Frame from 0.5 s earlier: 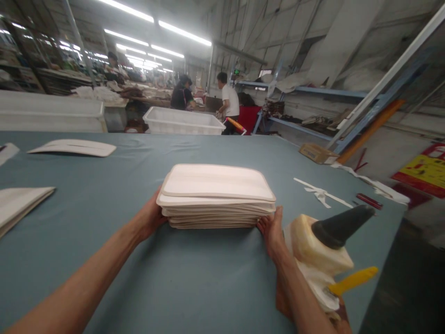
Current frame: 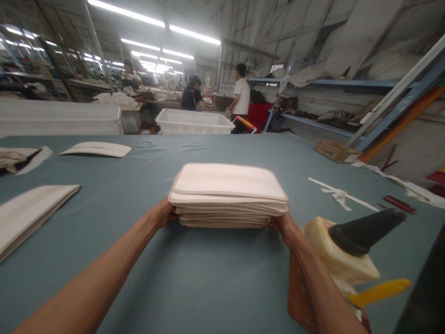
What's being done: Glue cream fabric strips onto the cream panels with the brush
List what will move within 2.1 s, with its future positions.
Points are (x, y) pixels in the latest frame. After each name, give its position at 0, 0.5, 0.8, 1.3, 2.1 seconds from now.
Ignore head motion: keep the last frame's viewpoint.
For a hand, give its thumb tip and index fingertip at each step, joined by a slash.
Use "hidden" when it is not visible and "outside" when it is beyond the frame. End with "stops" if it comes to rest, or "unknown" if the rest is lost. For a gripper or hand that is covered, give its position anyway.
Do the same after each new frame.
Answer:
left hand: (188, 191)/(187, 196) (171, 180)/(186, 192) (172, 168)/(188, 188) (186, 177)/(188, 184) (189, 171)/(194, 173)
right hand: (276, 199)/(265, 202) (304, 212)/(280, 211) (302, 194)/(284, 197) (266, 185)/(263, 192) (267, 180)/(259, 186)

